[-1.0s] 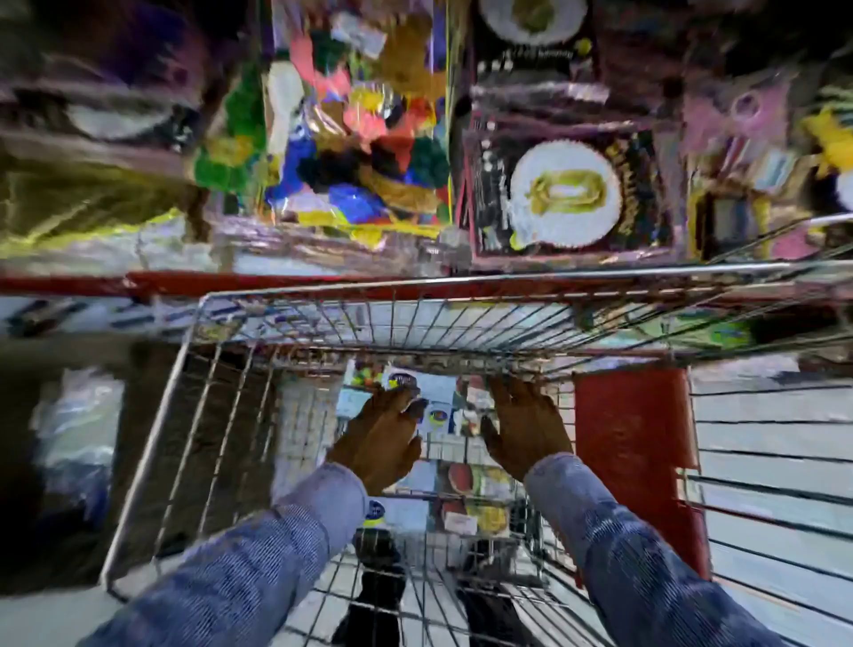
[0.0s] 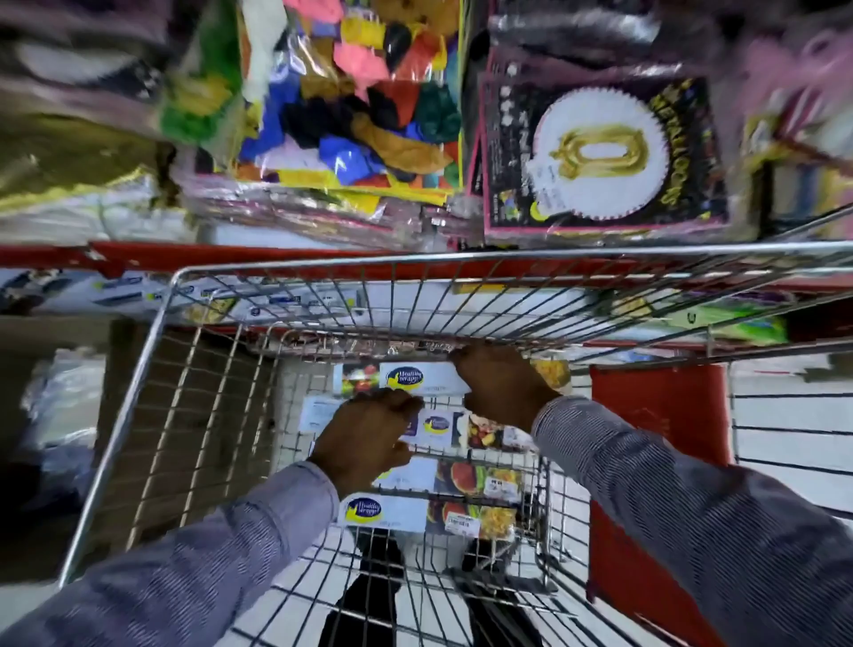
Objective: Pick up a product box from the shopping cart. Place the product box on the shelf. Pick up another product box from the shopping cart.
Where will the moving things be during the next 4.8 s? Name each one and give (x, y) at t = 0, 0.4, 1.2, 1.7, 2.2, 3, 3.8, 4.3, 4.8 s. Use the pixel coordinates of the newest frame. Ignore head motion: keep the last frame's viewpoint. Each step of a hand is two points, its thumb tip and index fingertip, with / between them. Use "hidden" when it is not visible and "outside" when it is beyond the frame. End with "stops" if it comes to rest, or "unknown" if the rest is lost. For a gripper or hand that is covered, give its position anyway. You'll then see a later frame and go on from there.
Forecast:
light blue cling film box: (450, 378) (438, 293) hidden hidden hidden hidden hidden hidden hidden
light blue cling film box: (420, 423) (400, 441) hidden hidden hidden hidden hidden hidden hidden
left hand: (394, 468)/(406, 417) (369, 558)/(379, 387) unknown
right hand: (473, 390)/(459, 353) (502, 330)/(489, 256) unknown

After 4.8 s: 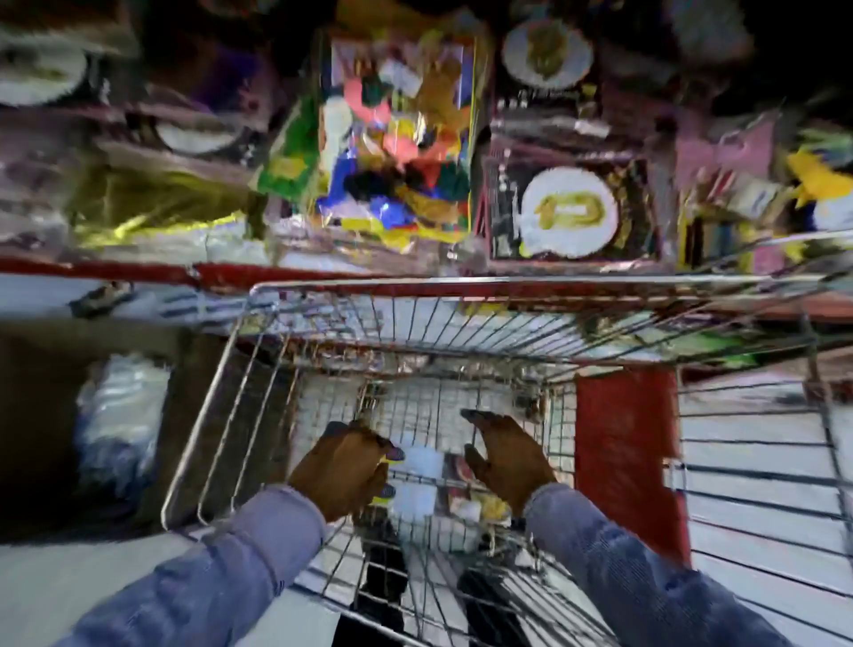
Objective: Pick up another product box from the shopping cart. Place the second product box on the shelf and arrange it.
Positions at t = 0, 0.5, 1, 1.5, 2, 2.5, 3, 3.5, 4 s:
light blue cling film box: (421, 464) (416, 458) (436, 394) outside hidden outside outside outside outside
light blue cling film box: (418, 502) (405, 494) (415, 491) (414, 364) hidden hidden hidden outside outside
left hand: (388, 459)/(381, 450) (374, 487)/(368, 491) (399, 492)/(410, 471) (396, 431)/(406, 344) unknown
right hand: (466, 445)/(466, 407) (442, 484)/(435, 448) (459, 427)/(462, 382) (510, 122)/(526, 21) unknown

